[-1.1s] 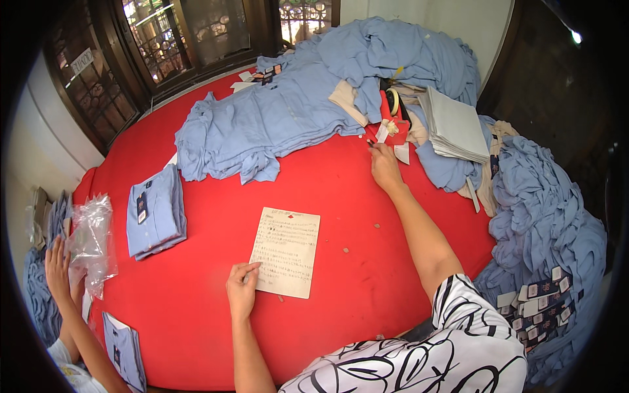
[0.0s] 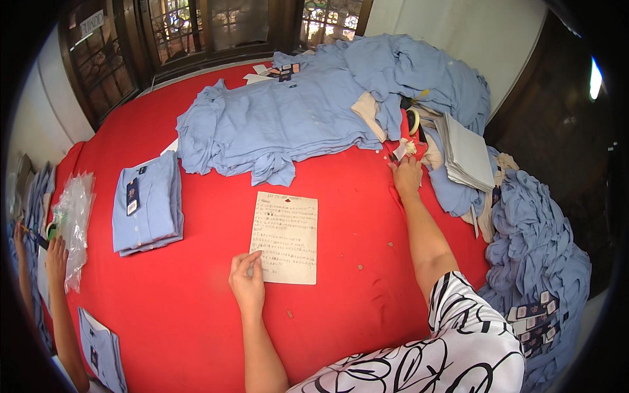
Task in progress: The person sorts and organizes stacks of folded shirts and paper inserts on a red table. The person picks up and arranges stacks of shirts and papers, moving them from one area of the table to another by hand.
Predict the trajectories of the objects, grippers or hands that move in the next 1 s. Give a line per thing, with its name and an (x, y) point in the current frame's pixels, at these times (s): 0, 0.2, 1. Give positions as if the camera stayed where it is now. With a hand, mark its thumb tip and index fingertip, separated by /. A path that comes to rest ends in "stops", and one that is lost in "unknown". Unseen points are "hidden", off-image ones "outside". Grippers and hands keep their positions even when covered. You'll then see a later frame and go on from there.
handwritten paper insert: (285, 238) (286, 237) (270, 230)
left hand: (258, 260)/(260, 253) (258, 260)/(260, 253) (247, 259)/(244, 249)
right hand: (395, 165)/(404, 162) (385, 164)/(393, 158) (360, 187)/(365, 176)

